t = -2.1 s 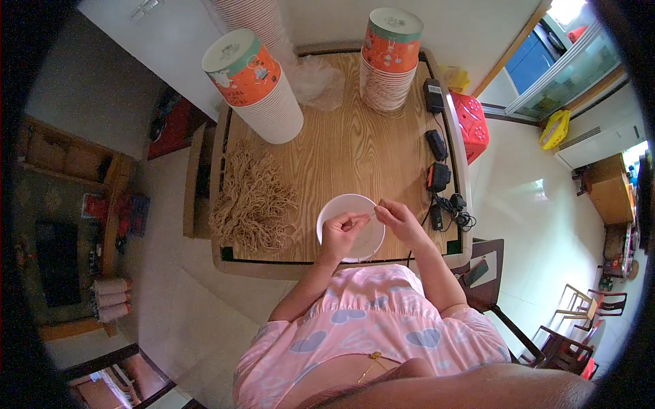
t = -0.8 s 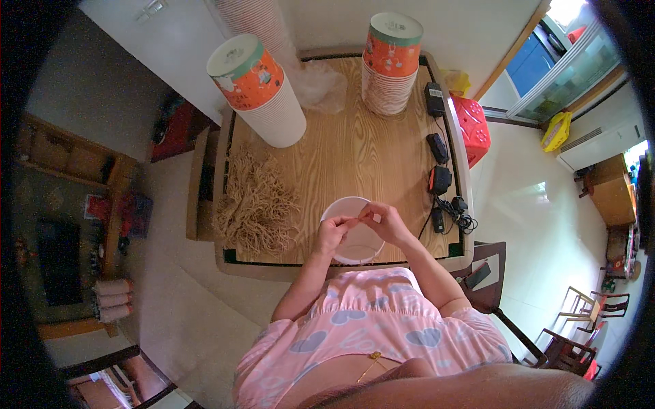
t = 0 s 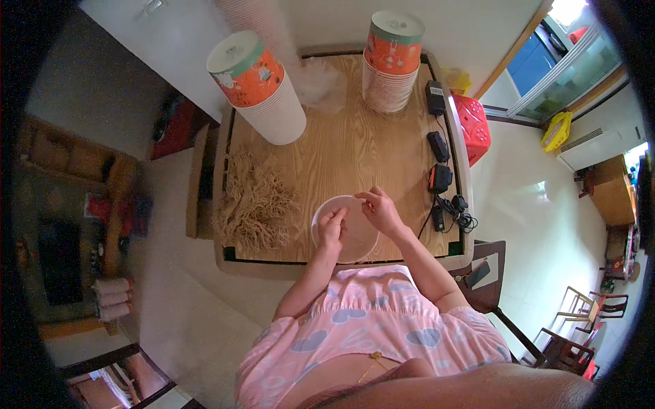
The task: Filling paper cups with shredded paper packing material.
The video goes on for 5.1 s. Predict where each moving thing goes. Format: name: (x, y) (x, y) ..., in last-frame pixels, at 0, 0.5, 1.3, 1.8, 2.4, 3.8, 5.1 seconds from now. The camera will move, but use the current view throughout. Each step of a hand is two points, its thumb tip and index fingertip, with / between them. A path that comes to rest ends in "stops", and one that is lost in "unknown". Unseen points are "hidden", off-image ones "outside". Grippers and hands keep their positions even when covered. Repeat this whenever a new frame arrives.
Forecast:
paper cup, white inside with orange and green print: (346, 229) (344, 231) (344, 232) (329, 226) (330, 225) (331, 225) (363, 243)
piece of brown twine: (348, 212) (348, 212) (348, 212) (355, 208) (357, 207) (359, 208) (363, 200)
left hand: (344, 209)/(344, 211) (344, 205)/(342, 209) (342, 204)/(343, 207) (348, 209)/(349, 211) (351, 209)/(351, 210) (354, 212)/(353, 212) (365, 202)/(364, 199)

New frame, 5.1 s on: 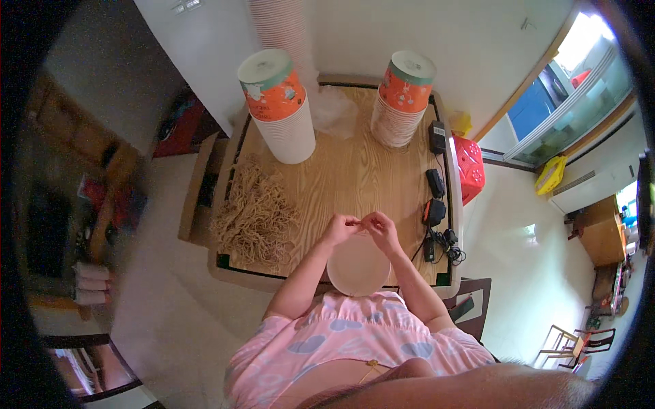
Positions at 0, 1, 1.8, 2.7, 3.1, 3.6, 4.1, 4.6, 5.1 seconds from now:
piece of brown twine: (361, 224) (364, 224) (361, 217) (350, 224) (346, 222) (349, 225) (352, 224) (351, 226) (356, 228)
left hand: (363, 226)/(362, 224) (360, 226)/(358, 225) (361, 217)/(359, 217) (351, 215)/(349, 217) (344, 208)/(343, 211) (348, 215)/(346, 217) (351, 221)/(350, 222) stops
right hand: (365, 224)/(366, 223) (366, 218)/(369, 221) (364, 216)/(365, 215) (358, 234)/(355, 228) (354, 236)/(352, 228) (355, 230)/(357, 225) (360, 225)/(357, 224) (354, 229)/(354, 226) (363, 226)/(361, 224)

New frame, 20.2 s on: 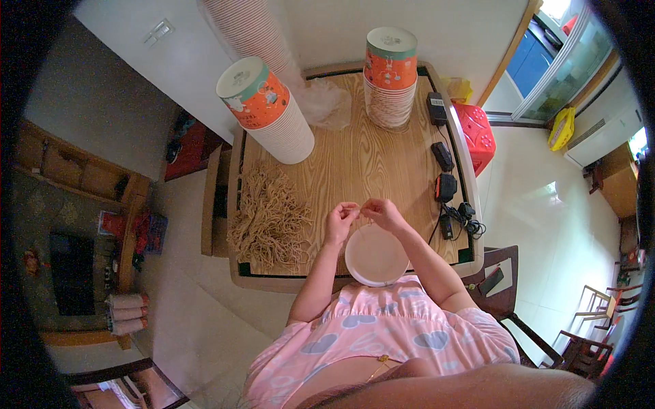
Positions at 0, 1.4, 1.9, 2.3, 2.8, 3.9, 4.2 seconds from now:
piece of brown twine: (361, 213) (364, 218) (360, 215) (368, 222) (369, 231) stops
left hand: (357, 208)/(356, 207) (359, 212)/(358, 213) (353, 207)/(351, 208) (365, 223)/(366, 221) (366, 225)/(365, 226) (360, 233)/(359, 232) (366, 231)/(361, 229)
right hand: (363, 212)/(363, 214) (370, 224)/(373, 224) (369, 220)/(369, 224) (373, 227)/(373, 228) (379, 238)/(378, 233) stops

